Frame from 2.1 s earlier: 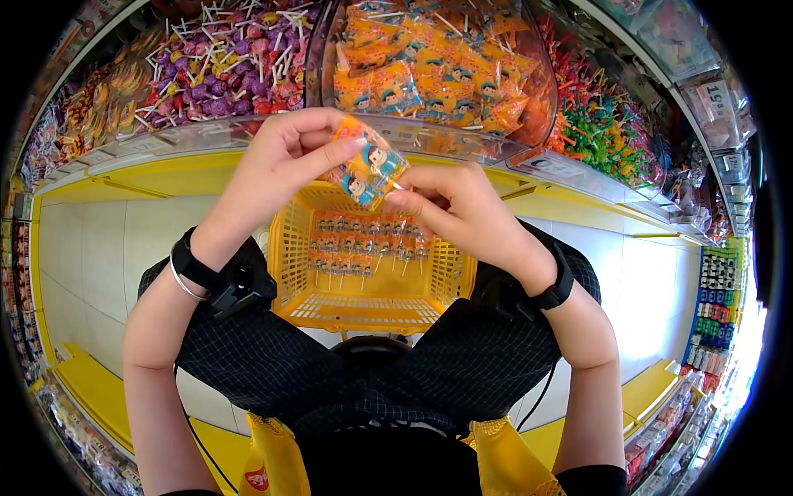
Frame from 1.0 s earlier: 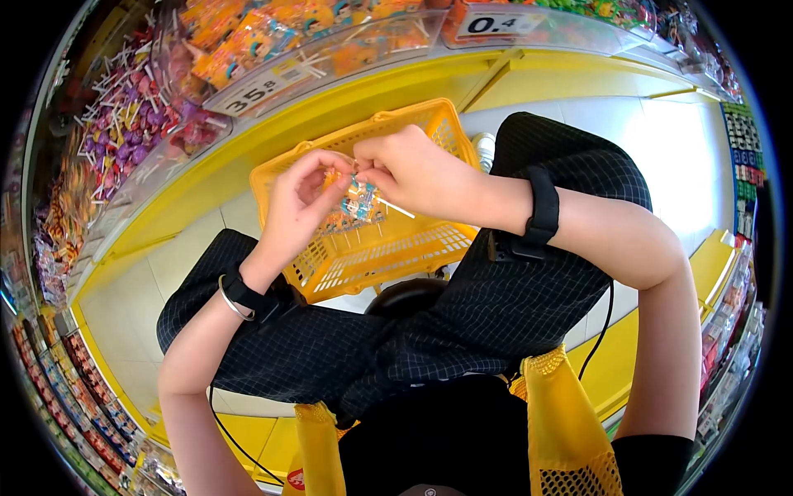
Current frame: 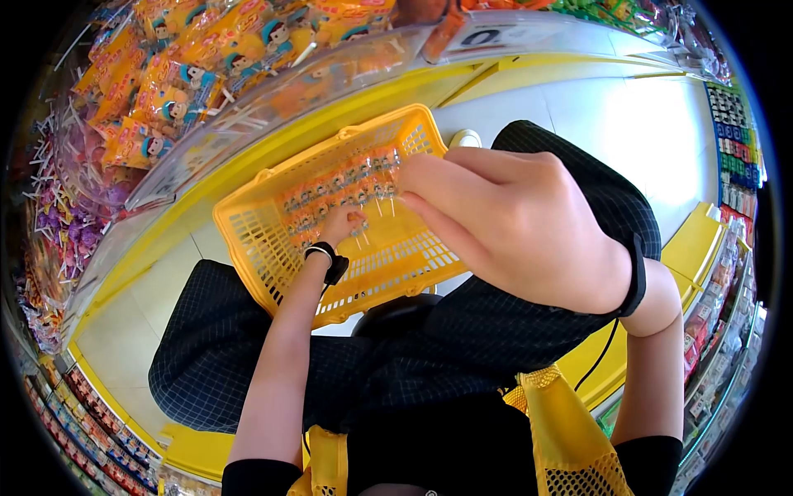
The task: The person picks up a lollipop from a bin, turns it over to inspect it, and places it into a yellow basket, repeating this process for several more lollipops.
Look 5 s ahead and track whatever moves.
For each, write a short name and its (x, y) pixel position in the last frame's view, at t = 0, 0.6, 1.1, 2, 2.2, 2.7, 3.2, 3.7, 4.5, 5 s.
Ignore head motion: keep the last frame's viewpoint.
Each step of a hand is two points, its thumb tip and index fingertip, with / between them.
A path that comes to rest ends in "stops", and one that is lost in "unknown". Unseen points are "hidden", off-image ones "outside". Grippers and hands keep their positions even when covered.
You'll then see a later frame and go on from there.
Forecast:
orange cartoon-wrapped lollipop: hidden hidden hidden (146, 118) (155, 112) (70, 112) (209, 283) (220, 275) (223, 270) (230, 261)
left hand: (361, 213)/(362, 208) (362, 206)/(358, 200) (347, 182)/(345, 166) (309, 316)/(322, 291) (311, 311)/(324, 287) (231, 286)/(198, 245) (224, 283)/(207, 267) (219, 289)/(203, 266) (225, 287)/(217, 265) (222, 271)/(214, 256)
right hand: (433, 203)/(426, 186) (413, 207)/(397, 181) (281, 169)/(279, 150) (177, 115)/(149, 76) (187, 108)/(181, 83) (104, 77)/(117, 39) (227, 288)/(221, 264) (222, 272)/(236, 245) (222, 265)/(231, 229) (231, 249)/(247, 226)

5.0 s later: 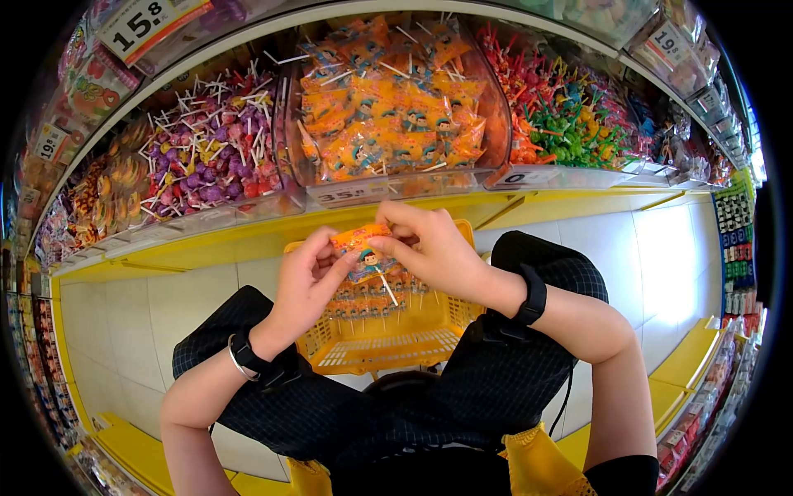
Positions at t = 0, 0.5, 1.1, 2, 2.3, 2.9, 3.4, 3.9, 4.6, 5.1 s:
orange cartoon-wrapped lollipop: (364, 248) (362, 249) (363, 230) (376, 240) (377, 247) (383, 269) hidden hidden hidden hidden
left hand: (355, 253)/(350, 244) (364, 248)/(354, 236) (354, 228)/(349, 221) (355, 241)/(356, 221) (366, 253)/(364, 237) (377, 269)/(376, 258) (382, 308)/(385, 299) (389, 311)/(393, 303) (398, 300)/(403, 292) (392, 305)/(403, 292)
right hand: (377, 238)/(390, 231) (377, 230)/(389, 225) (365, 219)/(372, 213) (387, 224)/(393, 220) (396, 239)/(388, 229) (405, 264)/(385, 250) (433, 258)/(431, 244) (458, 244)/(465, 234) (461, 199)/(460, 191) (415, 146)/(415, 127)

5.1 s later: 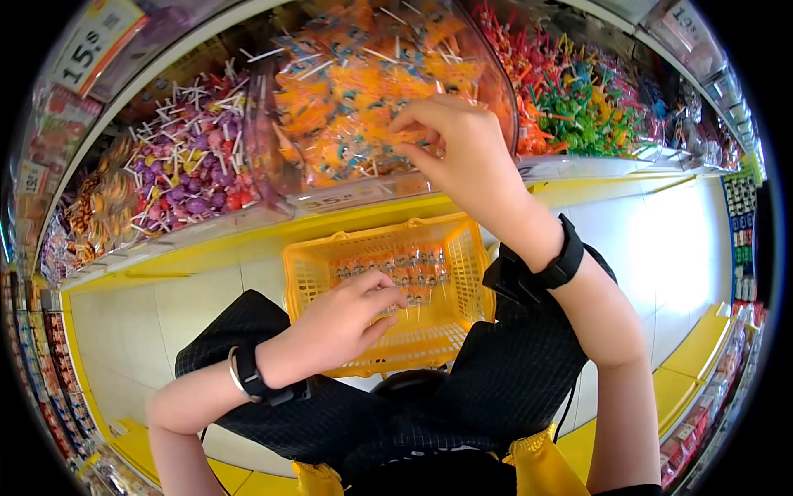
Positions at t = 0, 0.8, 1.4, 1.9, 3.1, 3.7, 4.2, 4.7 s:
orange cartoon-wrapped lollipop: hidden (401, 126) (383, 256) (361, 228) (358, 234) (355, 237) (342, 236) (348, 238)
left hand: (389, 318)/(400, 304) (347, 282)/(358, 272) (369, 269)/(362, 251) (349, 243)/(338, 234) (343, 256)/(334, 239) (345, 255)/(333, 246) (334, 252)/(328, 238) (343, 261)/(335, 248)
right hand: (404, 142)/(402, 120) (404, 117)/(404, 108) (382, 233)/(388, 222) (369, 236)/(368, 222) (366, 246)/(410, 278) (366, 245)/(405, 283) (375, 254)/(388, 273) (364, 266)/(381, 272)

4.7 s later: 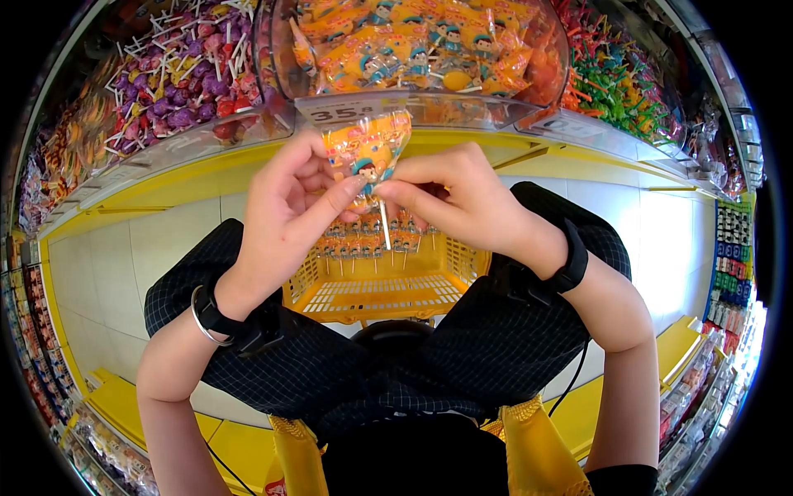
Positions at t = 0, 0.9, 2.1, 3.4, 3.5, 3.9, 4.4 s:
orange cartoon-wrapped lollipop: (368, 154) (398, 180) (398, 167) (391, 188) (390, 188) (389, 190) (389, 195)
left hand: (359, 180)/(350, 164) (391, 214)/(376, 184) (367, 187)/(366, 176) (378, 233)/(385, 227) (379, 235)/(386, 229) (378, 237)/(380, 232) (376, 241)/(377, 240)
right hand: (384, 190)/(401, 202) (378, 200)/(384, 184) (384, 162)/(380, 186) (391, 186)/(394, 210) (389, 185)/(395, 210) (390, 185)/(398, 206) (383, 192)/(404, 212)

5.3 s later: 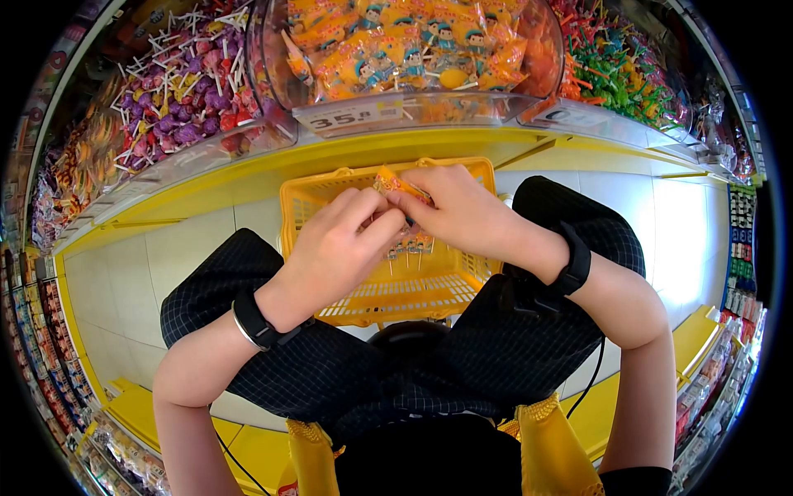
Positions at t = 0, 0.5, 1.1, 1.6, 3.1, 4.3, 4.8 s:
orange cartoon-wrapped lollipop: (396, 195) (397, 187) (396, 186) (395, 187) (385, 200) (381, 183) (384, 183)
left hand: (394, 234)/(390, 220) (381, 214)/(374, 206) (384, 214)/(376, 197) (382, 219)/(381, 207) (383, 257)/(379, 261) (375, 213)/(363, 207) (372, 204)/(359, 197)
right hand: (397, 193)/(406, 198) (394, 185)/(407, 208) (394, 181)/(407, 210) (387, 178)/(401, 206) (390, 180)/(403, 208) (386, 187)/(394, 202) (390, 182)/(397, 210)

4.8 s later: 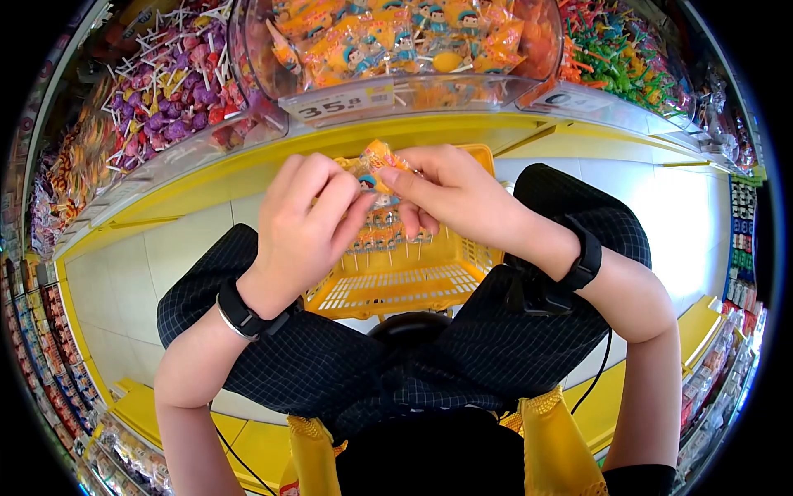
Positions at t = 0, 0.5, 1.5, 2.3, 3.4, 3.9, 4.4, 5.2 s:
orange cartoon-wrapped lollipop: (377, 172) (389, 182) (393, 195) (401, 200) (416, 234) (425, 226) hidden hidden
orange cartoon-wrapped lollipop: hidden hidden hidden hidden hidden hidden (502, 38) (501, 91)
left hand: (365, 194)/(351, 187) (377, 213)/(363, 190) (380, 229)/(367, 226) (378, 225)/(363, 228) (422, 232)/(416, 231) (425, 231)/(414, 236) (408, 217)/(406, 205) (338, 164)/(354, 140)
right hand: (383, 171)/(391, 200) (389, 178)/(403, 210) (385, 189)/(404, 213) (402, 175)/(419, 188) (548, 231)/(532, 206) (533, 207)/(533, 194) (503, 45)/(511, 22) (502, 59)/(486, 62)

